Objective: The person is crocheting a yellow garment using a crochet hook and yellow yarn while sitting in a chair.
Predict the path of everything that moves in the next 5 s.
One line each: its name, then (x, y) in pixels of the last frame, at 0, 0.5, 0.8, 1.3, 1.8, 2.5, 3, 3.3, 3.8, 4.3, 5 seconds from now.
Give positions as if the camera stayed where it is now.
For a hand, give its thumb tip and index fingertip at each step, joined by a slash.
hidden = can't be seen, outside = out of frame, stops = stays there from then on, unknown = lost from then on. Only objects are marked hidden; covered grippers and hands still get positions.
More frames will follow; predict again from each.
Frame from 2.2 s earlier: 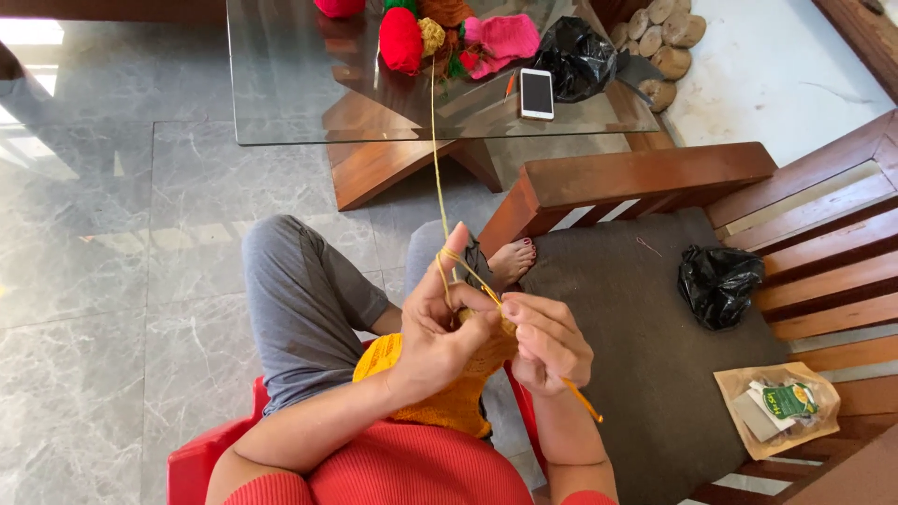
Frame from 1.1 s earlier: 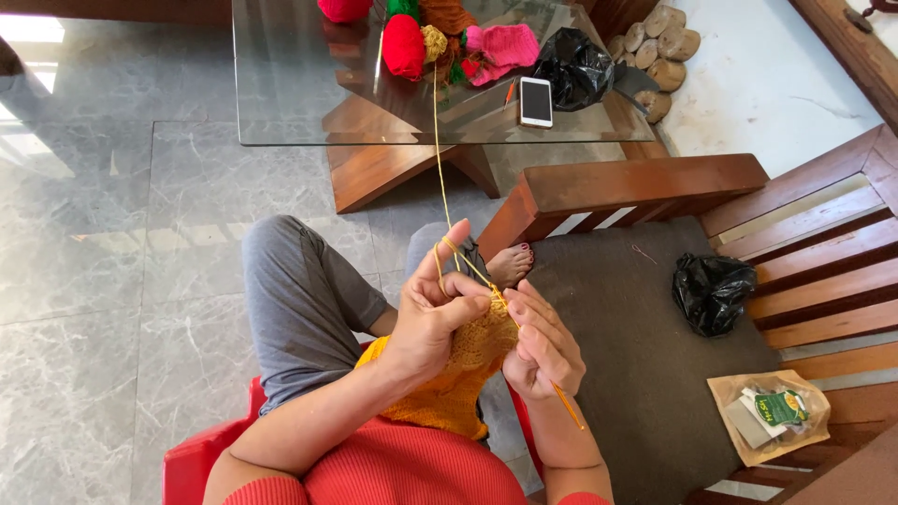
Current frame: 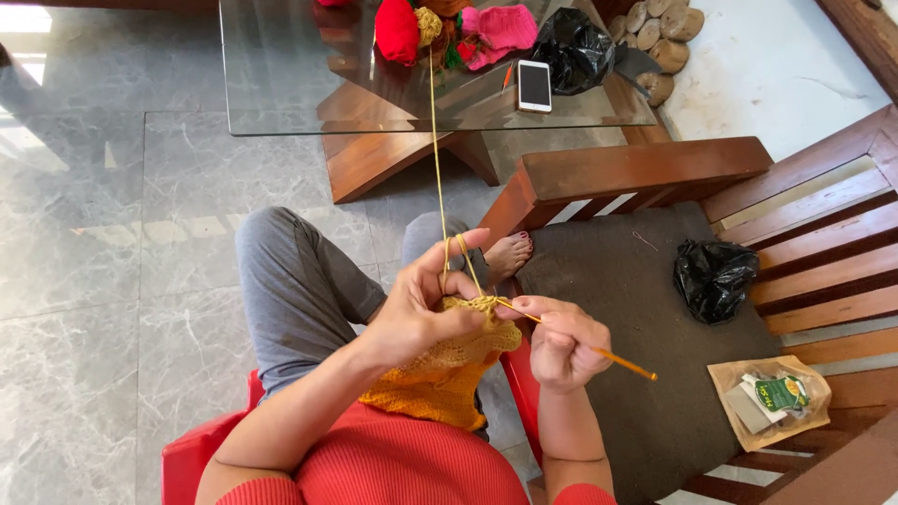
orange crochet hook: (575, 338) (561, 305) (542, 342) (609, 366) (542, 335) (576, 307) (561, 345) (512, 348) (555, 351) (551, 359) (547, 335)
yellow crocheted garment: (438, 368) (439, 370) (441, 371) (464, 363) (437, 371) (433, 366) (434, 368) (425, 372) (426, 372) (427, 372) (432, 377)
left hand: (486, 325)/(483, 234) (498, 318)/(486, 234) (500, 335)/(496, 250) (528, 376)/(546, 343) (521, 341)/(514, 249) (490, 327)/(498, 275) (483, 306)/(500, 281) (499, 320)/(495, 248) (477, 307)/(480, 276) (475, 306)/(476, 277) (509, 326)/(459, 217)
right hand: (563, 340)/(545, 324) (556, 306)/(532, 302) (519, 315)/(509, 287) (610, 373)/(607, 372) (512, 322)/(525, 315) (585, 306)/(562, 303) (542, 338)/(522, 323) (500, 339)/(495, 333) (541, 324)/(513, 324) (533, 349)/(516, 343) (528, 331)/(518, 317)

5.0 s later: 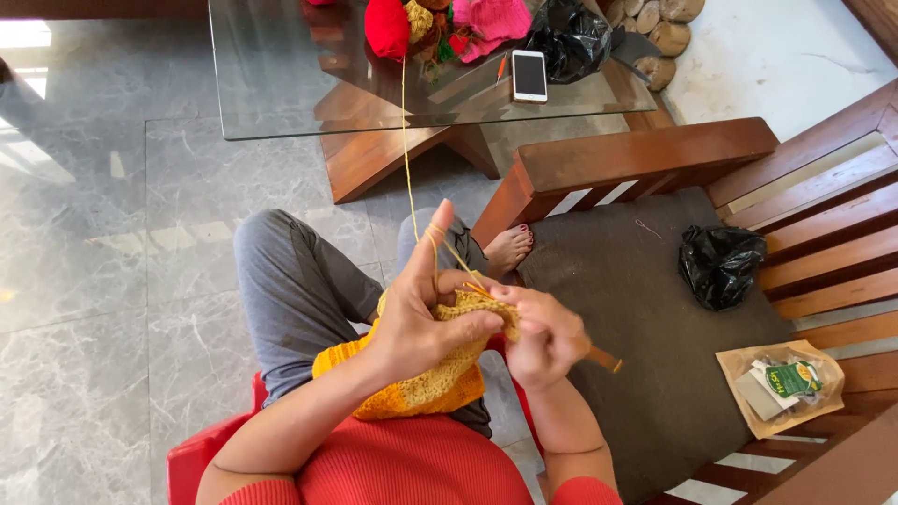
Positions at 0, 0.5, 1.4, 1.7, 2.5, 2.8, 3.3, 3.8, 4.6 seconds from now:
orange crochet hook: (542, 325) (555, 315) (531, 322) (512, 318) (550, 341) (558, 342) (549, 344) (550, 326) (555, 317)
left hand: (502, 317)/(449, 209) (490, 311)/(437, 204) (501, 324)/(479, 223) (495, 305)/(465, 220) (470, 304)/(467, 231) (461, 320)/(484, 259) (466, 332)/(485, 257) (443, 323)/(485, 274) (484, 331)/(489, 236)
right hand: (522, 322)/(513, 308) (553, 318)/(534, 302) (513, 317)/(508, 307) (493, 308)/(490, 304) (536, 338)/(527, 318) (545, 343)/(528, 335) (531, 350)/(518, 337) (544, 331)/(527, 324) (540, 319)/(528, 309)

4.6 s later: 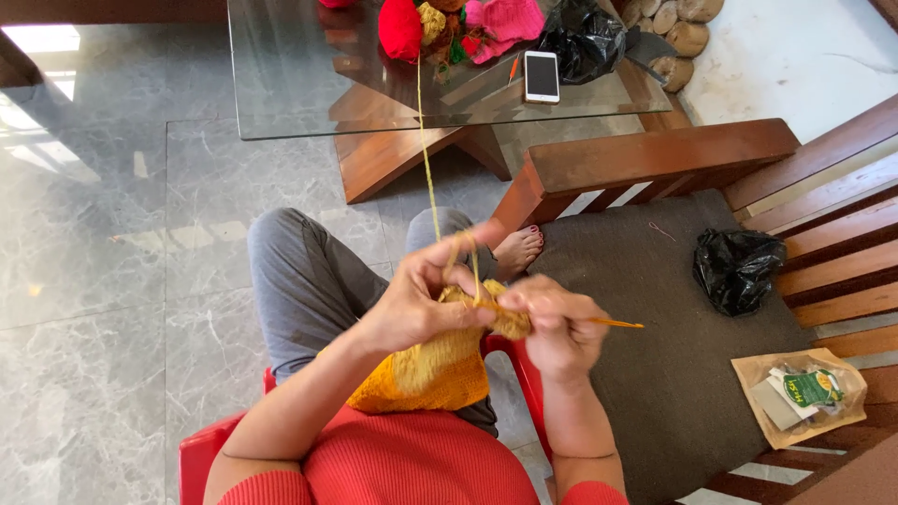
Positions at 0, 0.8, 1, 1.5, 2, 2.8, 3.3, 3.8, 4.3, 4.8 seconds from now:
orange crochet hook: (558, 314) (564, 297) (572, 302) (563, 306) (559, 311) (550, 349) (533, 321) (518, 325) (554, 345) (560, 320)
left hand: (488, 327)/(494, 232) (486, 325)/(467, 211) (482, 322)/(467, 217) (477, 315)/(463, 217) (473, 311)/(471, 230) (481, 315)/(466, 221) (505, 334)/(498, 244) (503, 312)/(471, 218) (480, 301)/(469, 229) (487, 324)/(484, 246)
right hand: (544, 315)/(532, 306) (580, 296)/(559, 292) (576, 301)/(557, 298) (556, 303)/(541, 301) (549, 307)/(535, 303) (532, 348)/(532, 328) (513, 318)/(505, 304) (499, 314)/(498, 315) (534, 342)/(529, 323) (542, 320)/(525, 309)

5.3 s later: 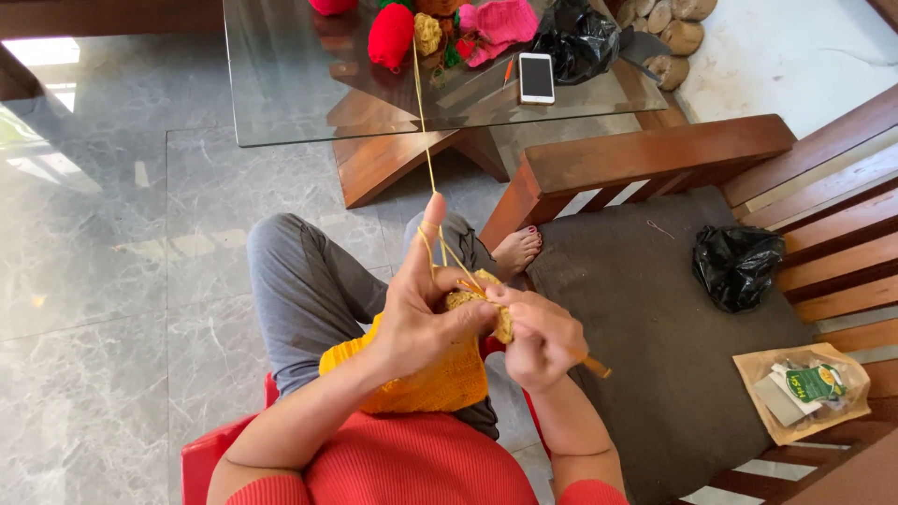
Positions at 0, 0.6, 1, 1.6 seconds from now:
orange crochet hook: (536, 328) (563, 324) (558, 340) (557, 351)
right hand: (515, 323)/(511, 309) (544, 328)/(529, 308) (540, 339)/(532, 320) (540, 351)/(530, 335)

